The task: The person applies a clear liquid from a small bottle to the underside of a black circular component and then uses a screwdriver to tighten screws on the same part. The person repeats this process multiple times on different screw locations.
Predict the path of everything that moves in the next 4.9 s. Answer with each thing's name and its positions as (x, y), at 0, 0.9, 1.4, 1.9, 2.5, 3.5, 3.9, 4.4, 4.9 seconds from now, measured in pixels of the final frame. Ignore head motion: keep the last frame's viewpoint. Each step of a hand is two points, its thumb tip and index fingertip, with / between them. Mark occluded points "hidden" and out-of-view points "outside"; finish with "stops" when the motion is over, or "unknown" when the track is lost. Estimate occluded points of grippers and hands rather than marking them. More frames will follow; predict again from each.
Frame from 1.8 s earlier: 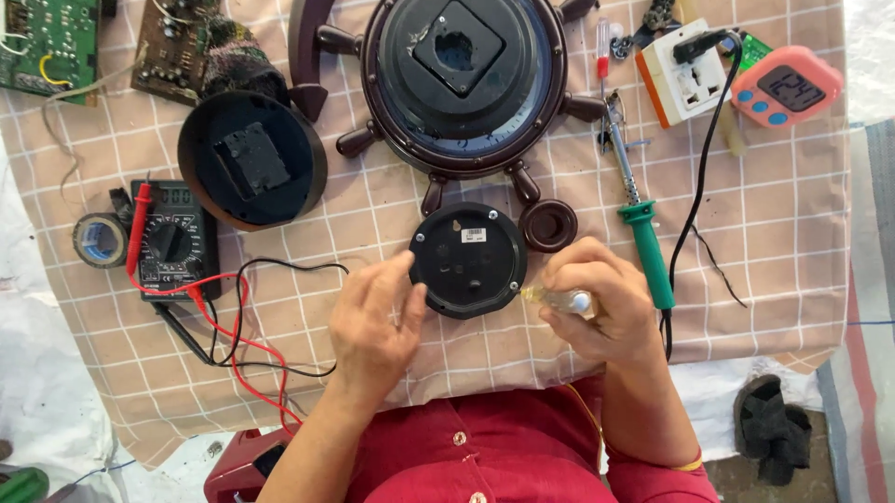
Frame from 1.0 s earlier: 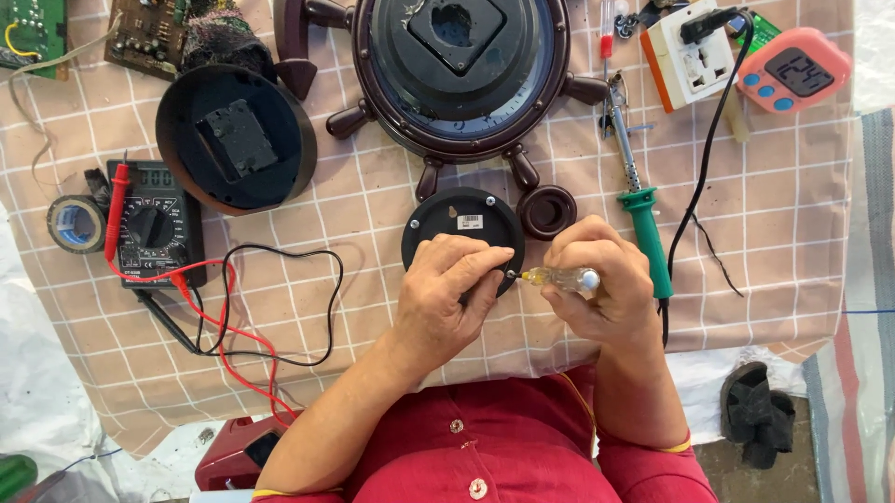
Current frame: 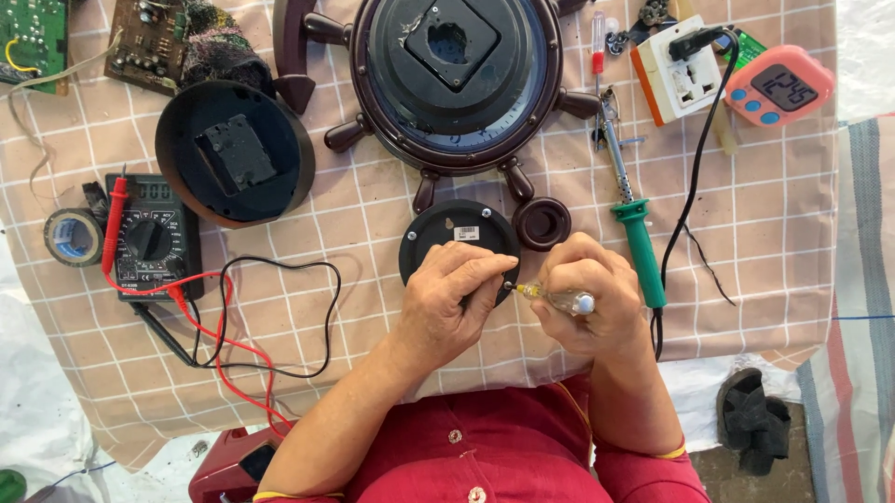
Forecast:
clear-handled screwdriver: (551, 296) (547, 304) (555, 299) (550, 301) (546, 302) (548, 303) (542, 317) stops
left hand: (501, 271)/(518, 260) (503, 278)/(516, 268) (502, 278)/(515, 268) (524, 297)/(530, 279) (532, 302)/(538, 280) (533, 304)/(541, 281) (526, 303)/(536, 295) (526, 299)/(537, 284) (526, 300)/(534, 285)
right hand: (533, 301)/(548, 294) (526, 307)/(545, 303) (532, 301)/(551, 298) (523, 301)/(545, 297) (569, 312)/(545, 297) (573, 320)/(556, 303) (563, 329)/(541, 319) (559, 334)/(558, 319) (563, 324)/(560, 315)

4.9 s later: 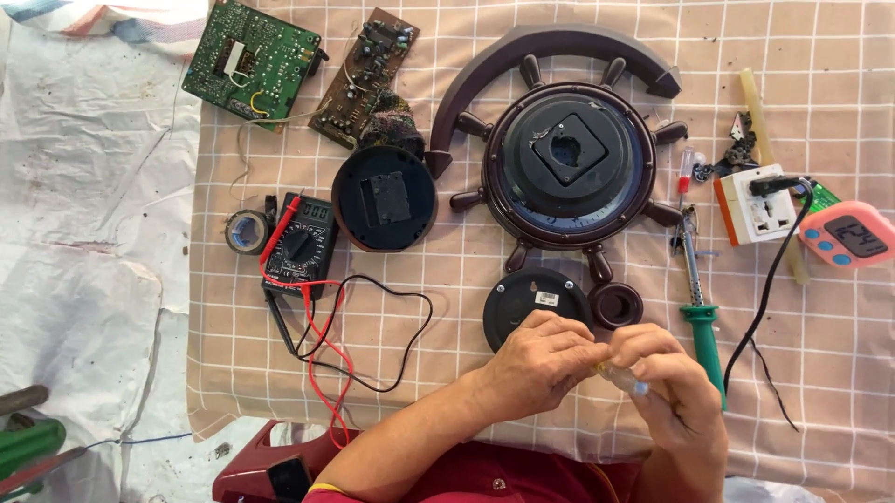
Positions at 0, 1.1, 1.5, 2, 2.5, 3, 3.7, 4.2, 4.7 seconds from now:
clear-handled screwdriver: (618, 376) (483, 279) (480, 284) (492, 289) (489, 284) (489, 291) (493, 288) (497, 280) (500, 281)
left hand: (599, 361)/(608, 350) (502, 293)/(499, 264) (500, 292)/(498, 265) (509, 293)/(508, 269) (502, 286)/(513, 257) (519, 284)/(524, 252) (516, 285)/(529, 251) (518, 281)/(523, 248) (524, 284)/(532, 252)
right hand: (635, 385)/(635, 376) (666, 367)/(664, 355) (658, 366)/(658, 356) (658, 364)/(654, 354) (653, 360)/(647, 353) (654, 357)/(642, 353) (653, 354)/(639, 352) stops

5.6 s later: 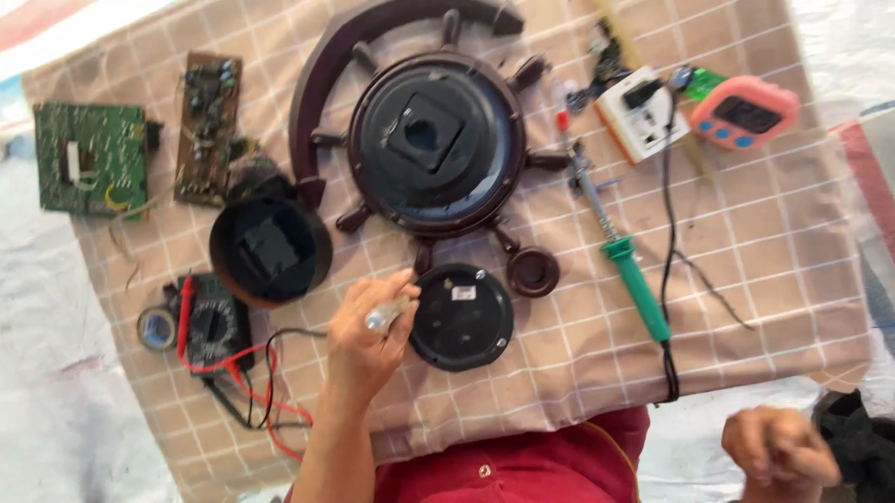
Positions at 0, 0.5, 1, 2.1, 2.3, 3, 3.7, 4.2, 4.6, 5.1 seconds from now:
clear-handled screwdriver: (390, 310) (389, 306) (384, 304) (396, 294) (394, 286) (412, 279) (405, 282) (406, 287) (406, 288) (397, 293)
left hand: (413, 301)/(409, 274) (416, 300)/(411, 276) (413, 294)/(407, 270) (399, 302)/(399, 278) (395, 302)/(393, 284) (419, 288)/(424, 274) (414, 292)/(419, 272) (405, 289)/(409, 269) (418, 300)/(412, 271) (404, 292)/(414, 270)
right hand: (783, 453)/(769, 453) (441, 408)/(450, 363) (219, 397)/(224, 344) outside/(744, 485) (677, 485)/(643, 398) (384, 306)/(386, 274) (392, 295)/(377, 273) (394, 300)/(390, 273) (388, 300)/(392, 276) (383, 300)/(362, 283)

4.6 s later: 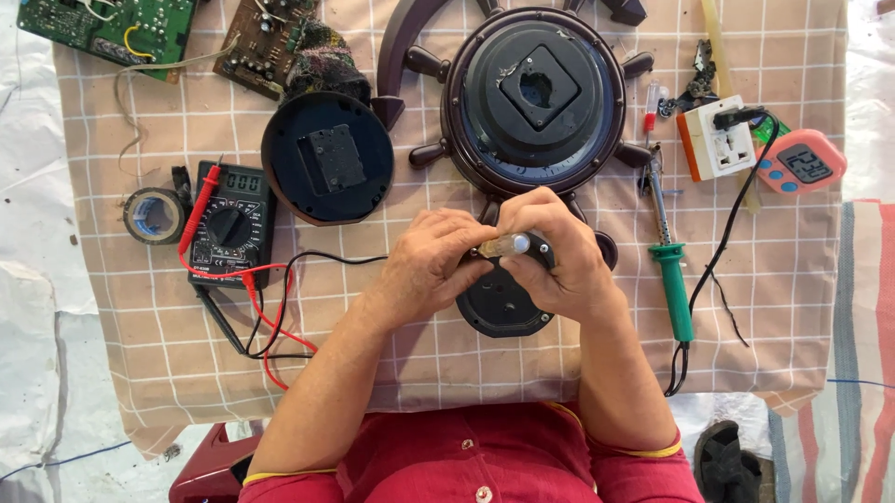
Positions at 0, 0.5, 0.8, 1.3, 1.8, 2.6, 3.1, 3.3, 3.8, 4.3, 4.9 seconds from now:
clear-handled screwdriver: (501, 246) (496, 248) (498, 252) (497, 254) (507, 255) (594, 253) (594, 252) (597, 257) (597, 260) (595, 255) (605, 254)
left hand: (491, 262)/(500, 231) (483, 251)/(502, 231) (491, 255)/(500, 234) (488, 253)/(500, 237) (488, 256)/(502, 241) (492, 251)/(503, 233) (491, 249)/(503, 234) (500, 257)/(516, 240) (586, 277)/(591, 239) (587, 271)/(595, 240) (587, 261)/(593, 244)
right hand: (499, 253)/(505, 229) (506, 251)/(483, 228) (494, 267)/(490, 240) (510, 264)/(490, 244) (509, 263)/(492, 249) (607, 266)/(604, 247) (604, 264)/(599, 243) (596, 267)/(600, 249) (583, 268)/(598, 250) (606, 264)/(602, 242) (620, 264)/(599, 241)

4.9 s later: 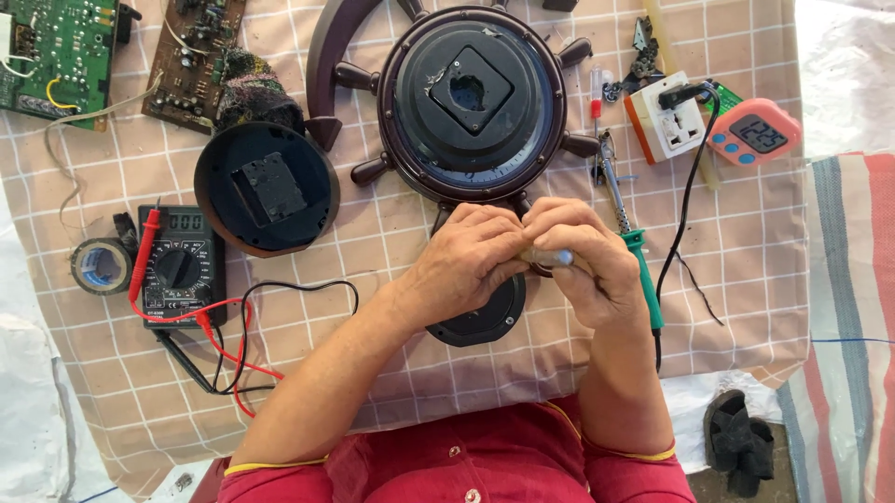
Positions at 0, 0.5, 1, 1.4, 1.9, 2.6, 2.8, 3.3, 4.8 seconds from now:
clear-handled screwdriver: (544, 257) (543, 259) (539, 254) (537, 253) (564, 321) (540, 335) (531, 342) (534, 341) (539, 345)
left hand: (532, 264)/(537, 246) (533, 265)/(539, 247) (526, 261)/(532, 247) (523, 259)/(527, 247) (516, 259)/(499, 257) (479, 216)/(451, 247) (485, 220)/(454, 247) stops
right hand: (551, 270)/(533, 246) (555, 271)/(532, 247) (557, 264)/(535, 245) (548, 266)/(536, 242) (589, 342)/(589, 318) (555, 348)/(555, 333) (539, 361)/(542, 343) (540, 359)/(542, 338) (546, 366)/(553, 341)

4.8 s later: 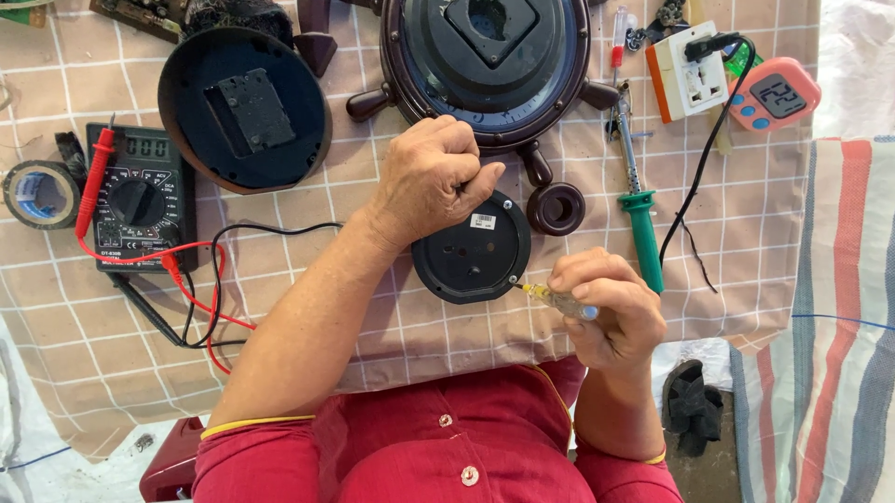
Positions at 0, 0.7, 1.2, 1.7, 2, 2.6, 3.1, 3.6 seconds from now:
clear-handled screwdriver: (557, 299) (558, 295) (552, 297) (576, 297) (563, 311) (553, 320) (566, 323) (574, 328)
left hand: (503, 160)/(461, 191) (503, 161)/(458, 191) (503, 162)/(459, 192) (546, 315)/(559, 277) (553, 297)/(550, 288) (555, 304)/(556, 287) (565, 319)/(554, 300) (577, 317)/(564, 303)
right hand: (564, 321)/(571, 296) (567, 315)/(573, 294) (551, 315)/(565, 294) (542, 309)/(567, 283) (588, 346)/(551, 290) (590, 320)/(563, 313) (603, 325)/(578, 320) (605, 331)/(587, 326)

